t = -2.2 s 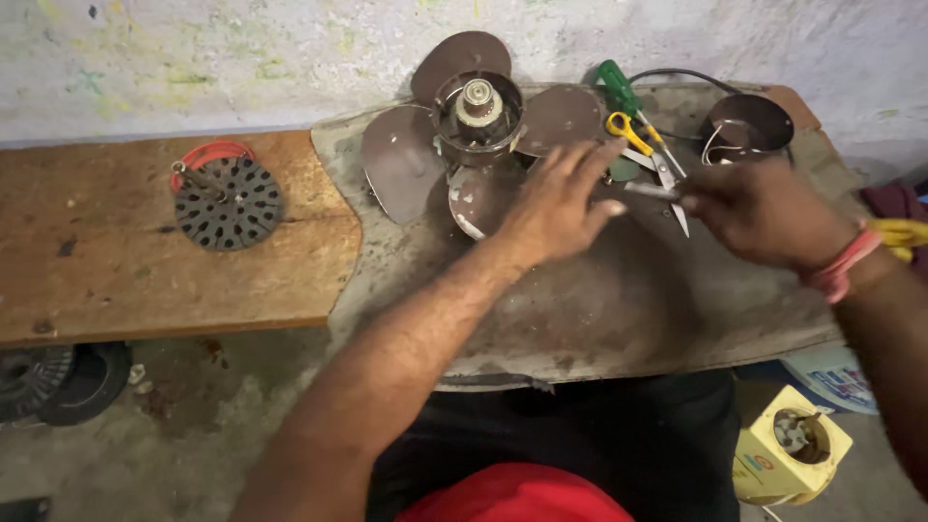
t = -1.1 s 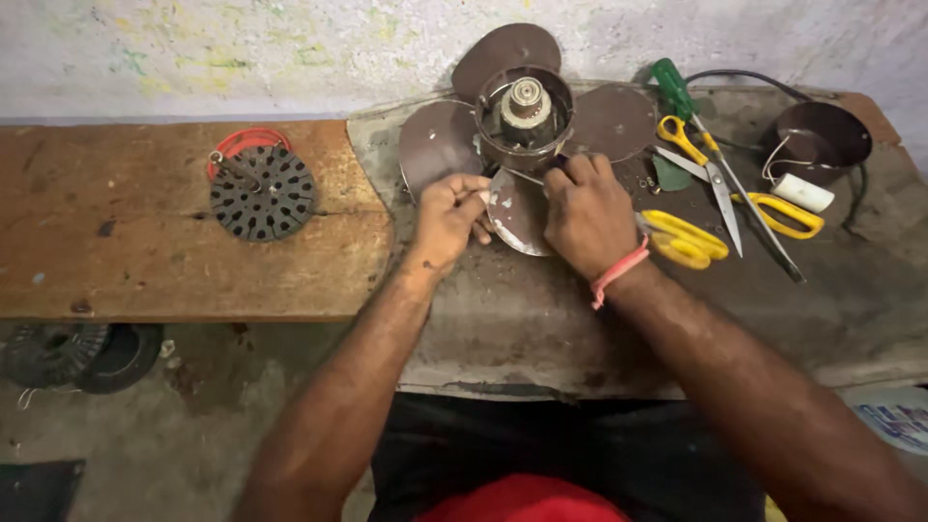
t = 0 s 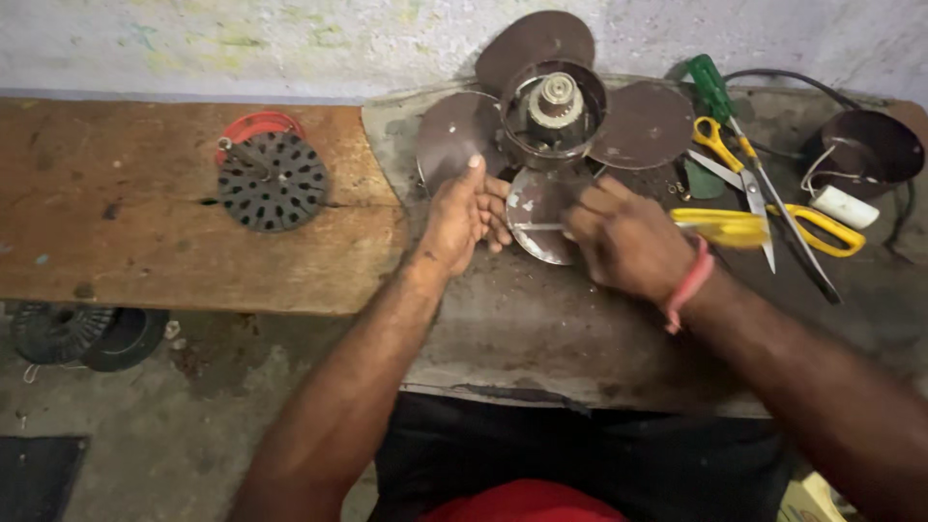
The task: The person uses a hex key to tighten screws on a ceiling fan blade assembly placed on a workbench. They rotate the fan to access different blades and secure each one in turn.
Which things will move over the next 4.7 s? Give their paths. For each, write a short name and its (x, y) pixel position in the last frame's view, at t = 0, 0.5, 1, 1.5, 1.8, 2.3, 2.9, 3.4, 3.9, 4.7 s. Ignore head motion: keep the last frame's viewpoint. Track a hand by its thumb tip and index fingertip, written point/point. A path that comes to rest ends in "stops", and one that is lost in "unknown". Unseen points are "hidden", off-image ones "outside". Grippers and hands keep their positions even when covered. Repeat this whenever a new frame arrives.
yellow-handled scissors: (667, 226) (654, 212) (641, 209) (651, 216) (700, 247) (695, 208) (686, 211) (690, 199) (704, 219) (681, 217)
left hand: (470, 159)/(508, 192) (468, 159)/(506, 190) (468, 159)/(506, 186) (470, 158)/(507, 186) (498, 172)/(514, 191) (525, 201)/(524, 198) (523, 201)/(526, 203) (520, 201)/(524, 203) (524, 198)/(526, 202) (514, 199)/(528, 199)
right hand: (574, 233)/(575, 229) (573, 230)/(572, 223) (565, 230)/(569, 226) (574, 235)/(575, 226) (639, 280)/(621, 261) (613, 202)/(606, 186) (584, 216)/(582, 210) (578, 216)/(576, 208) (583, 217)/(576, 203) (573, 228)/(566, 212)

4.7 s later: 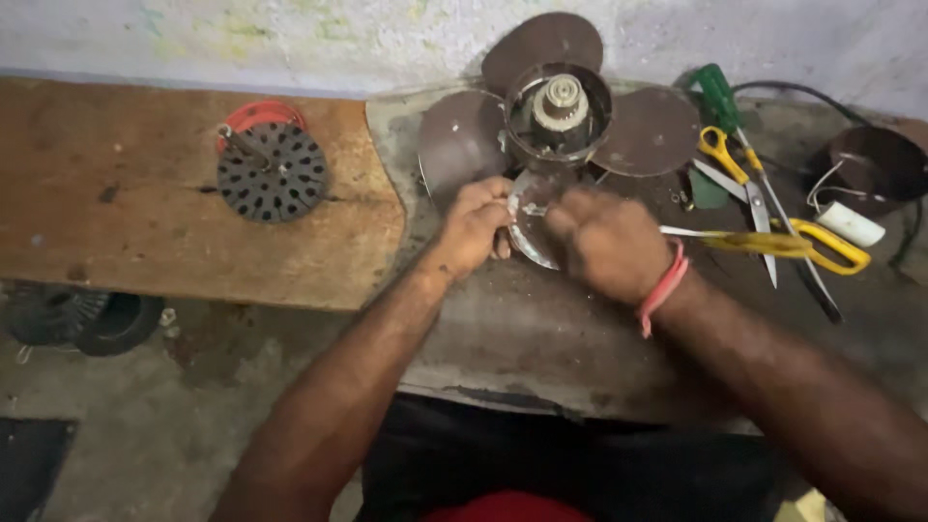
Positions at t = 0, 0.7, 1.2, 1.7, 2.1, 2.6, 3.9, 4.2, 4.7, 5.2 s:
yellow-handled scissors: (682, 232) (679, 227) (666, 230) (664, 213) (658, 206) (668, 220) (687, 230) (681, 226) (677, 236) (675, 245)
left hand: (515, 207)/(530, 207) (507, 203)/(528, 210) (487, 171)/(523, 204) (487, 170)/(529, 204) (492, 172)/(530, 209) stops
right hand: (573, 237)/(566, 221) (567, 240)/(564, 225) (555, 244)/(545, 225) (554, 245)/(547, 232) (561, 252)/(552, 236) (560, 261)/(551, 244) (567, 249)/(556, 229) (556, 248)/(550, 228) (558, 249)/(553, 233) (556, 243)/(541, 219)

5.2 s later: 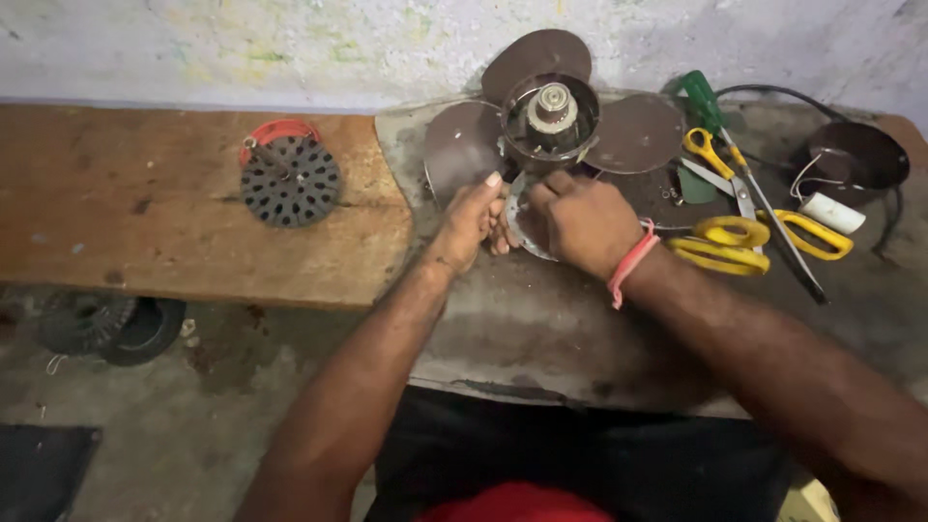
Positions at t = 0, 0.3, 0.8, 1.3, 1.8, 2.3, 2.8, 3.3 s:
yellow-handled scissors: (655, 229) (659, 229) (696, 222) (582, 276) (485, 220) (549, 209) (566, 244) (533, 192)
left hand: (488, 175)/(520, 208) (484, 171)/(517, 205) (505, 182)/(501, 156) (599, 253)/(616, 219) (528, 220)/(524, 206) (569, 230)/(591, 193) (593, 232)/(601, 224) (572, 211)/(578, 201)
right hand: (548, 232)/(534, 211) (543, 230)/(534, 208) (662, 140)/(674, 116) (629, 148)/(630, 141) (636, 211)/(636, 207) stops

